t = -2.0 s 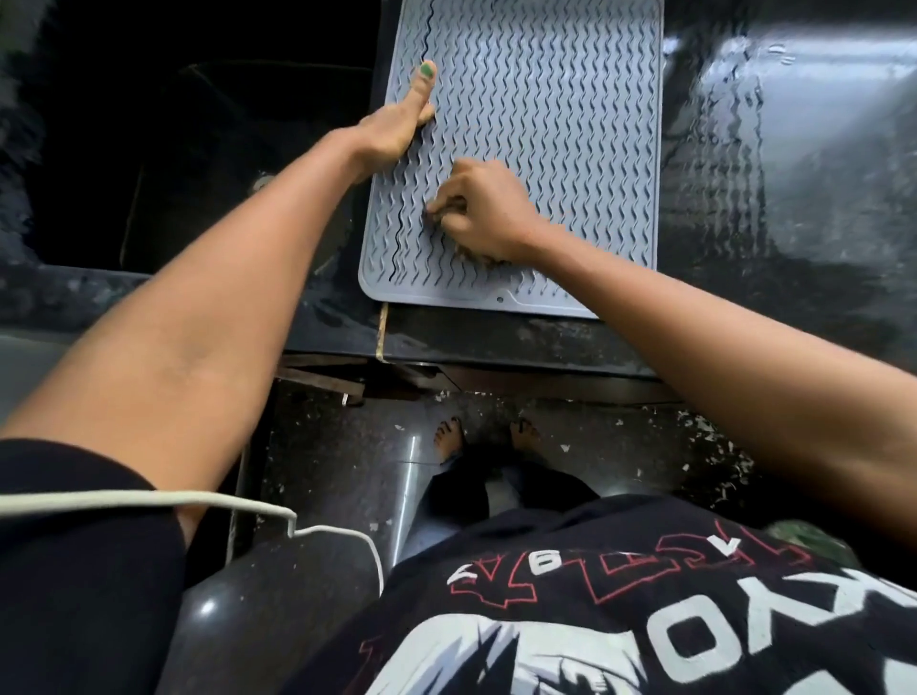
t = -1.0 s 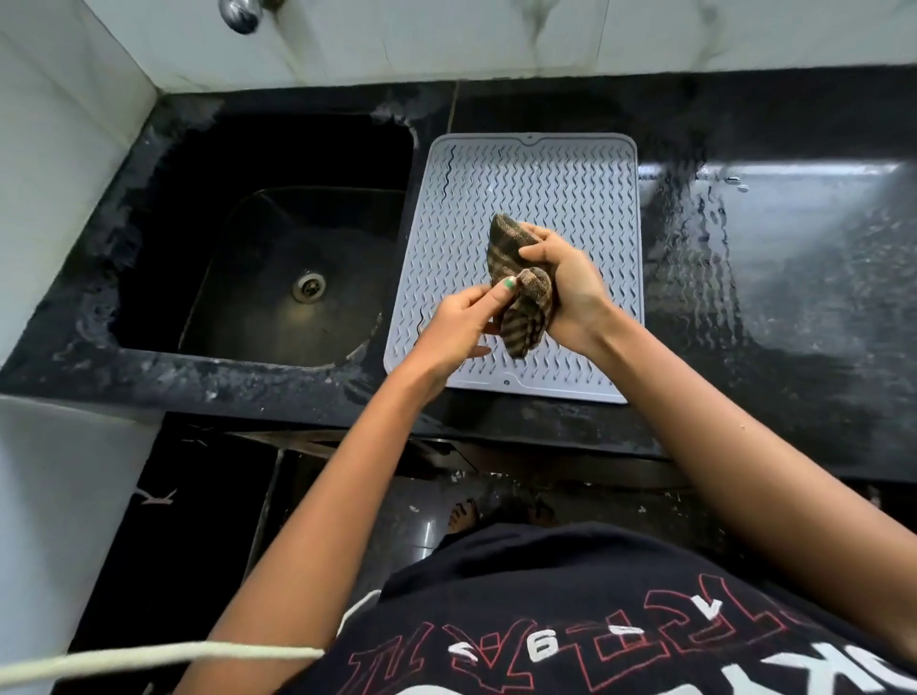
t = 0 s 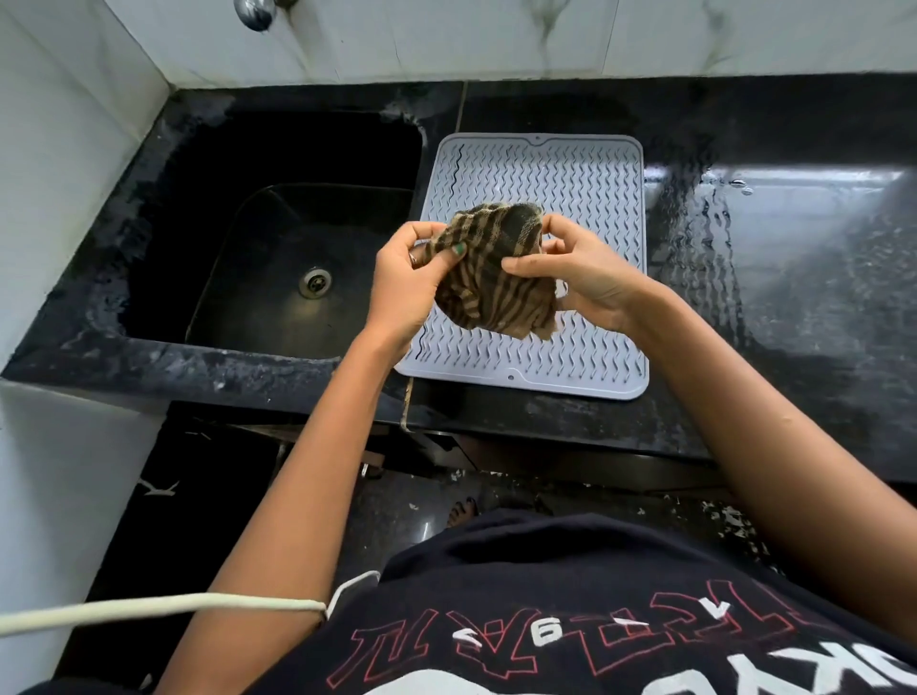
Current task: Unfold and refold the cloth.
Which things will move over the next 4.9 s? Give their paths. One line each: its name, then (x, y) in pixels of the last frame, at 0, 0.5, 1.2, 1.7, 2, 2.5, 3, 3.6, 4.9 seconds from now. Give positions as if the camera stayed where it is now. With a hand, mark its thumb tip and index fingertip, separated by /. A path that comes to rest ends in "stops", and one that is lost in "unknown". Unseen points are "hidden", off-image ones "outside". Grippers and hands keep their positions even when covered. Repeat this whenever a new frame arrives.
brown checked cloth: (493, 272) (471, 280) (446, 148) (387, 109) (369, 102) (405, 75) (413, 89) (418, 111) (577, 170)
left hand: (459, 245)/(453, 234) (470, 244)/(462, 233) (444, 131)/(424, 47) (375, 11)/(395, 27) outside/(413, 14) outside outside (349, 36)/(313, 42) (540, 191)/(525, 155)
right hand: (504, 267)/(510, 247) (476, 270)/(469, 231) (396, 75)/(394, 26) outside outside (451, 3)/outside outside (547, 83)/(540, 86) (568, 139)/(566, 123)

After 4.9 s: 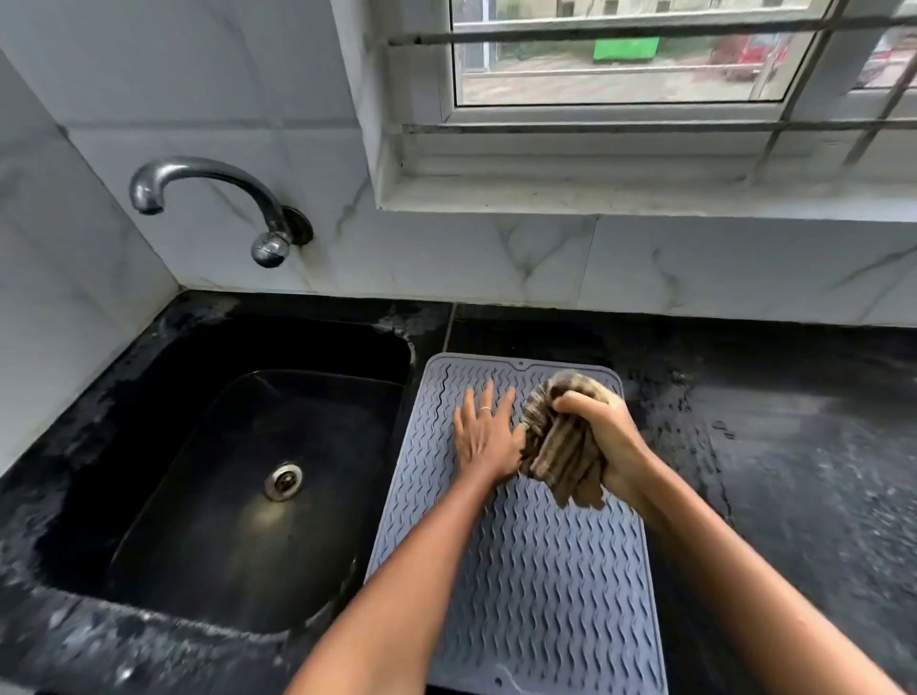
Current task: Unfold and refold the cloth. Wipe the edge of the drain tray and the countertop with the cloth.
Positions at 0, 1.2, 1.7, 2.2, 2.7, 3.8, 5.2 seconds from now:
brown checked cloth: (563, 437) (493, 337) (591, 360) (595, 359) (639, 393) (643, 505) outside
left hand: (525, 425)/(509, 386) (525, 408)/(502, 372) (521, 405)/(499, 373) (583, 448)/(570, 403) (603, 467)/(608, 424) (594, 472)/(592, 433) (526, 551)/(529, 530)
right hand: (552, 404)/(550, 393) (502, 344)/(499, 332) (604, 366)/(598, 360) (617, 365)/(609, 356) (623, 379)/(636, 373) (611, 482)/(625, 449) outside

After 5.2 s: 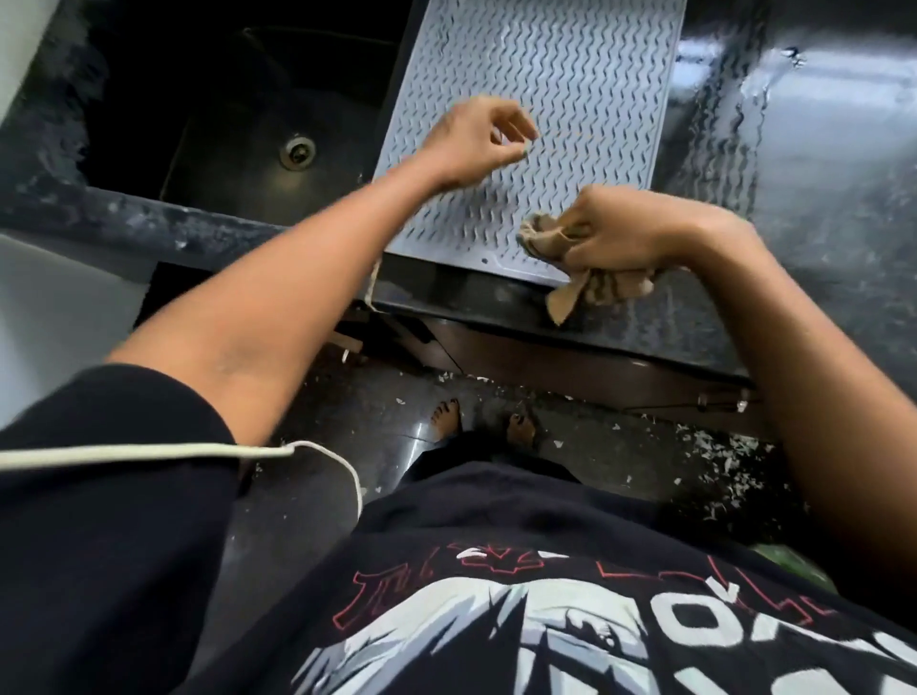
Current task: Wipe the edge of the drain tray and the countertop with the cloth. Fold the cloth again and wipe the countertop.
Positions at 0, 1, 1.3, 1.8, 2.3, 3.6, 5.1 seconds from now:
brown checked cloth: (580, 275) (621, 278) (600, 271) (477, 60) (400, 152) (405, 127) outside
left hand: (526, 153)/(533, 139) (440, 187)/(451, 163) (439, 184)/(453, 163) (523, 146)/(507, 126) (528, 170)/(509, 157) (516, 119)/(506, 134) outside
right hand: (555, 255)/(578, 269) (633, 287)/(639, 274) (606, 281)/(613, 258) (496, 98)/(468, 97) (437, 150)/(437, 154) (446, 109)/(442, 122) outside

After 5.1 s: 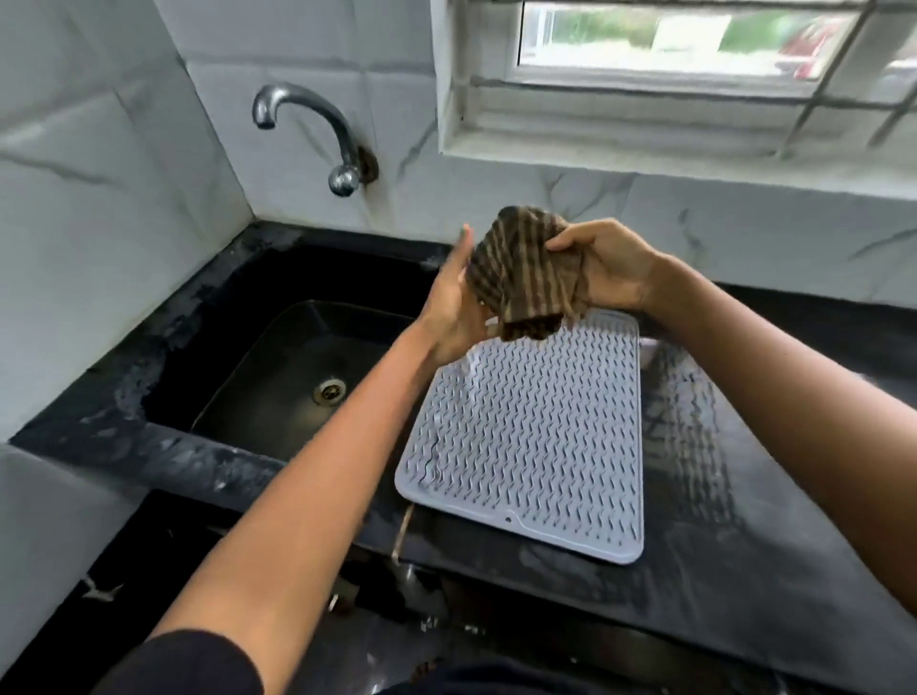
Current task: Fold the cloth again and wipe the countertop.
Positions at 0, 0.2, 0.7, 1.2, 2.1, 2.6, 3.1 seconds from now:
brown checked cloth: (526, 272) (525, 249) (499, 234) (479, 227) (626, 525) (708, 605) (722, 589)
left hand: (478, 235)/(522, 264) (490, 230)/(486, 238) (485, 158)/(486, 150) (456, 231)/(450, 220) (570, 473)/(566, 465) (704, 606)/(688, 531) (734, 653)/(711, 567)
right hand: (544, 252)/(523, 241) (546, 216)/(537, 218) (551, 244)/(544, 197) (482, 168)/(480, 162) (691, 493)/(667, 493) (724, 628)/(700, 553) (740, 674)/(732, 592)

